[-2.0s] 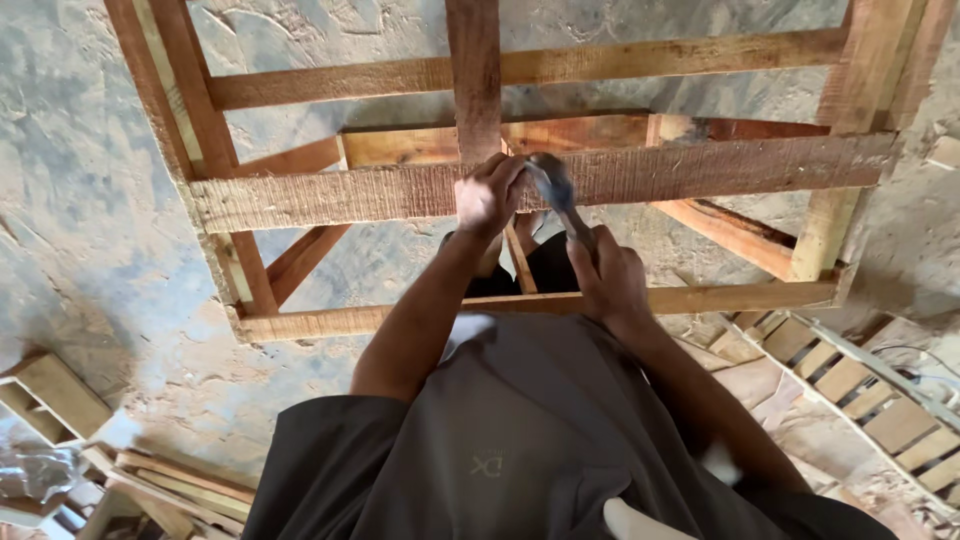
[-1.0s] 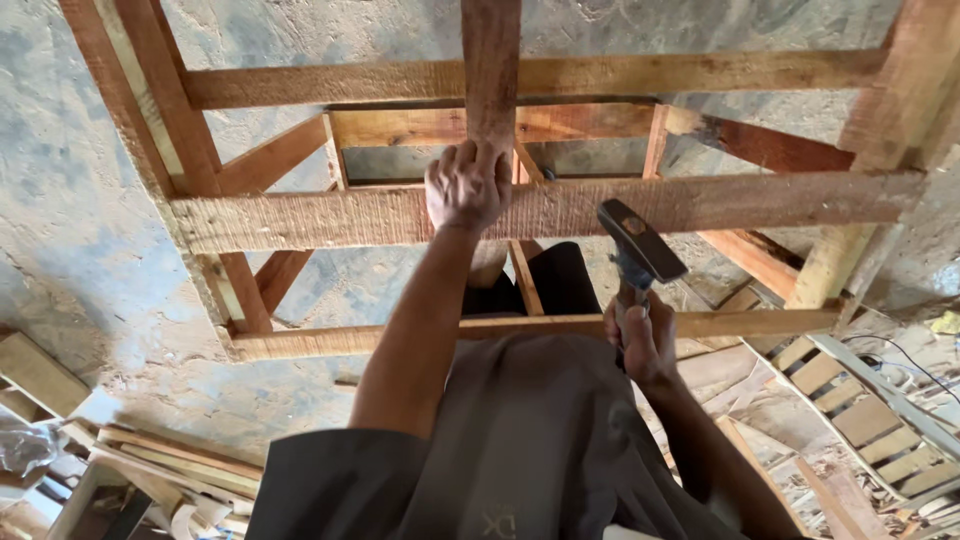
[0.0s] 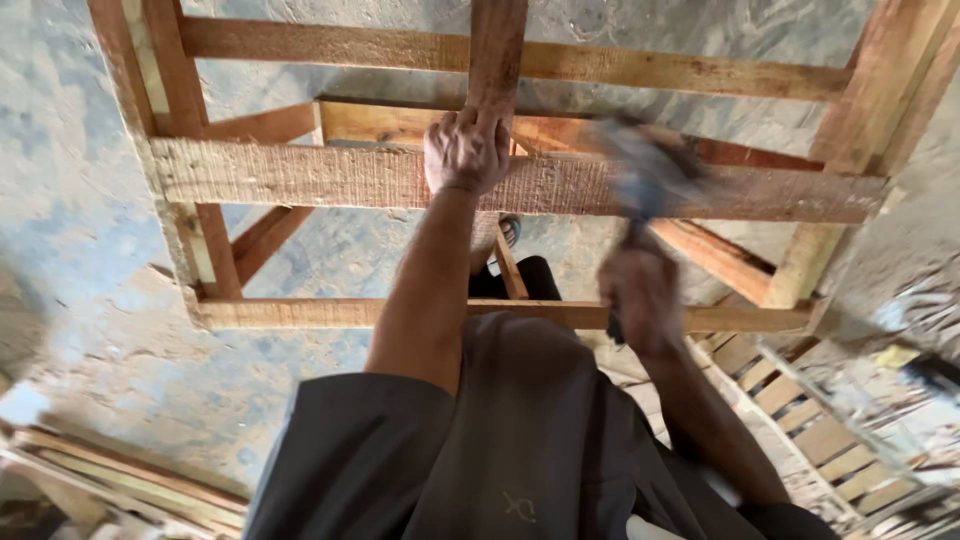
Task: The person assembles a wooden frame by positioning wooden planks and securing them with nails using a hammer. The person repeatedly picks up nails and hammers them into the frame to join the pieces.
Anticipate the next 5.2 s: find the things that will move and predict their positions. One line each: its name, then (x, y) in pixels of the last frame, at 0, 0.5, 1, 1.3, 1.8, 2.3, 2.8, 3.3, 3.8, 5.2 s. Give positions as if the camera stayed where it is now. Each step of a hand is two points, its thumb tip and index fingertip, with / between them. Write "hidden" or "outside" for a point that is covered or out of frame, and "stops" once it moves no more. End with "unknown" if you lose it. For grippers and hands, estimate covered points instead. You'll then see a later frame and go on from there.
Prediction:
hammer with blue-taped handle: (638, 218) (694, 241) (795, 424) (653, 226) (607, 234) (554, 202) (619, 293) (614, 321) (608, 322) (591, 266)
small metal nail: hidden hidden hidden hidden hidden hidden hidden (520, 169) (522, 194) (531, 202)
left hand: (501, 126)/(489, 125) (503, 130)/(491, 132) (500, 126)/(490, 128) (506, 121)/(489, 114) (494, 111)/(488, 82) (477, 92)/(471, 75) (507, 173)/(509, 153) (539, 169)/(532, 163) (543, 189)/(542, 180) (541, 201)/(539, 193)
right hand: (648, 258)/(622, 267) (652, 293)/(643, 305) (679, 320)/(650, 319) (604, 247)/(594, 253) (576, 275)/(576, 269) (559, 225)/(559, 265) (620, 311)/(609, 336) (616, 337)/(605, 364) (611, 339)/(601, 359) (590, 294)/(575, 310)

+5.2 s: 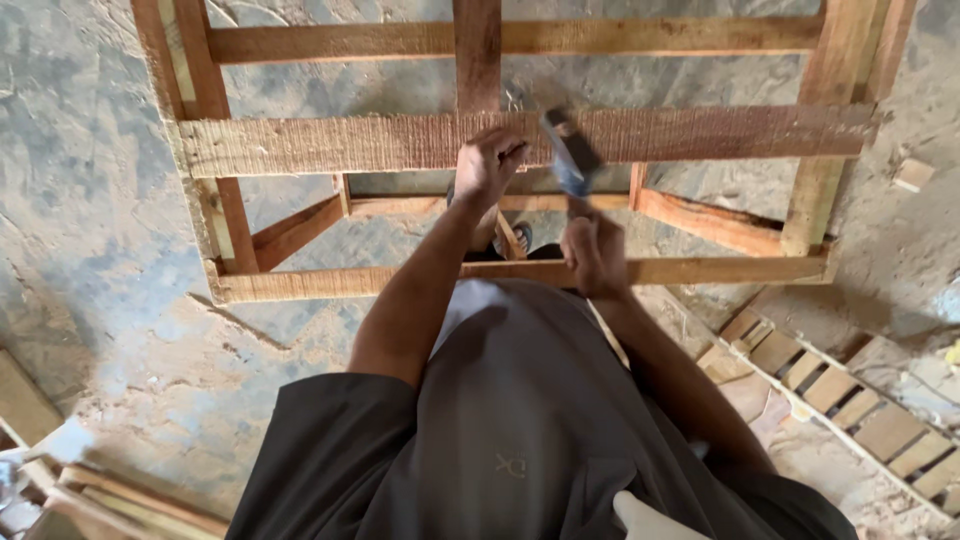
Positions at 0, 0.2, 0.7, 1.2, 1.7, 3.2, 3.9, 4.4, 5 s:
hammer with blue-taped handle: (578, 192) (573, 186) (592, 179) (804, 289) hidden (628, 194) stops
long brown wooden plank: (477, 60) (477, 60) (477, 60) (477, 60) (477, 60) (475, 79) (495, 77) stops
left hand: (527, 145)/(524, 137) (531, 145)/(528, 142) (470, 82)/(462, 87) (465, 88)/(458, 88) (466, 91)/(459, 92) (495, 191)/(476, 182) (514, 187)/(498, 193) (523, 185)/(496, 180) (524, 193)/(497, 185)
right hand: (577, 212)/(568, 240) (582, 210)/(575, 239) (595, 212)/(584, 233) (656, 255)/(623, 261) (582, 218)/(575, 243) (617, 277)/(636, 259) (582, 292)/(591, 276) (588, 318)/(595, 305) (578, 307)/(584, 295)

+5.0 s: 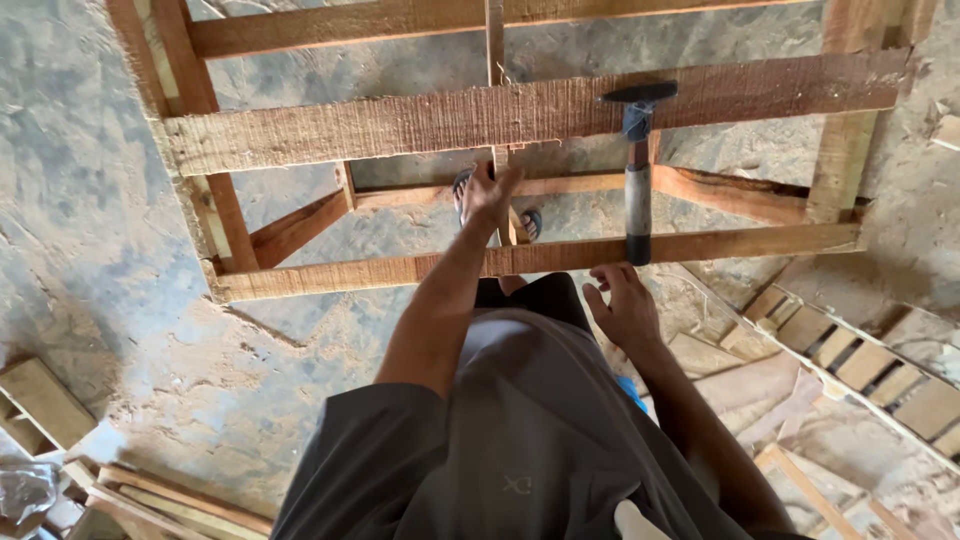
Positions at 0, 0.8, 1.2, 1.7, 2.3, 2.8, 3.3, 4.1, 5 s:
long brown wooden plank: (495, 54) (488, 52) (492, 44) (492, 50) (494, 64) (494, 170) (493, 174) (489, 177) (494, 59)
left hand: (526, 169)/(499, 164) (520, 178)/(483, 154) (516, 182)/(483, 157) (524, 192)/(489, 161) (528, 180)/(491, 158) (527, 177)/(488, 159) (514, 186)/(483, 173) (511, 186)/(461, 171) (523, 169)/(483, 157)
right hand: (589, 286)/(596, 274) (577, 266)/(584, 256) (567, 258)/(573, 245) (559, 261)/(565, 249) (564, 261)/(569, 250) (524, 289)/(533, 262) (485, 272)/(503, 224) (509, 259)/(512, 229) (514, 242)/(509, 220)

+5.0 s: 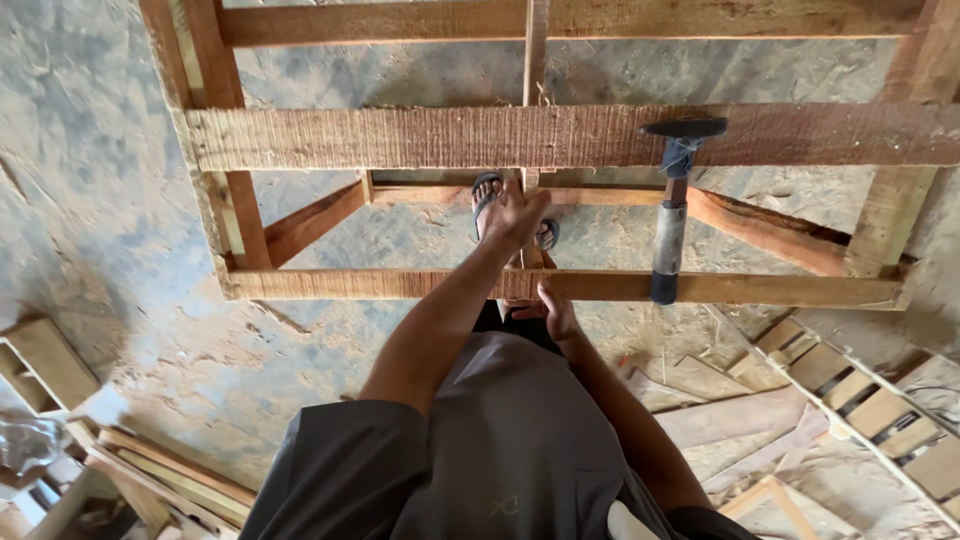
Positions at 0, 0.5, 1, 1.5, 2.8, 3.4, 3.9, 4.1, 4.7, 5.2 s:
long brown wooden plank: (534, 72) (528, 179) (473, 207) (449, 202) (524, 186) stops
left hand: (552, 189)/(510, 170) (556, 188)/(520, 176) (497, 174)/(496, 171) (453, 150)/(446, 177) (549, 201)/(528, 181) (548, 182)/(515, 165) (546, 180)/(515, 164) (553, 182)/(513, 160) (548, 189)/(516, 169) (551, 198)/(525, 173)
right hand: (537, 266)/(532, 240) (536, 277)/(535, 242) (536, 272)/(519, 261) (534, 277)/(519, 260) (532, 277)/(538, 242) stops

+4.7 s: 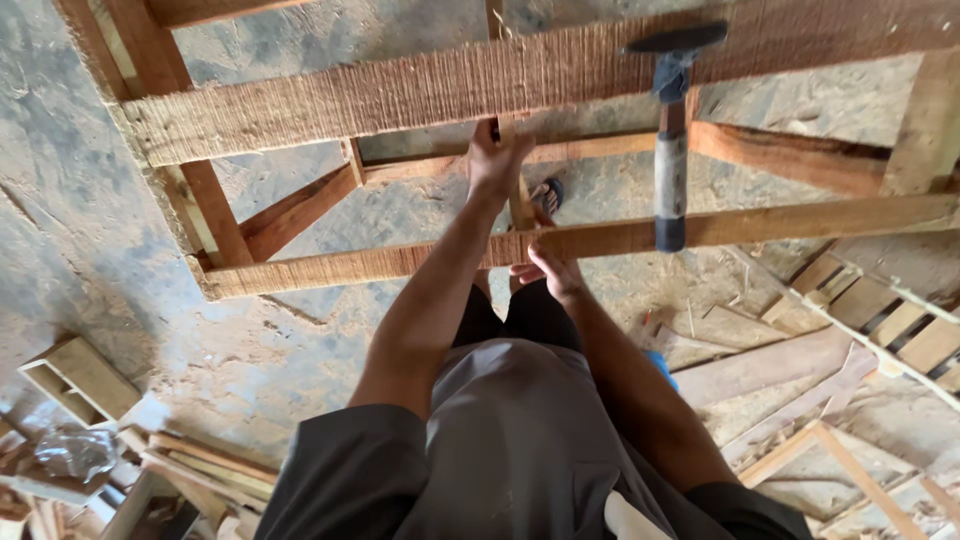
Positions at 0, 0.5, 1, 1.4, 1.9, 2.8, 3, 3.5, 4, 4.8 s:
long brown wooden plank: (506, 127) (507, 130) (509, 133) (508, 129) (508, 128) (506, 129) (505, 130) (506, 129) (506, 129) (467, 173)
left hand: (534, 136)/(499, 119) (538, 145)/(508, 123) (546, 145)/(505, 120) (536, 144)/(497, 118) (535, 139)/(495, 115) (532, 146)/(491, 111) (532, 146)/(492, 110) (531, 147)/(496, 113) (534, 149)/(495, 113) (482, 128)/(478, 138)

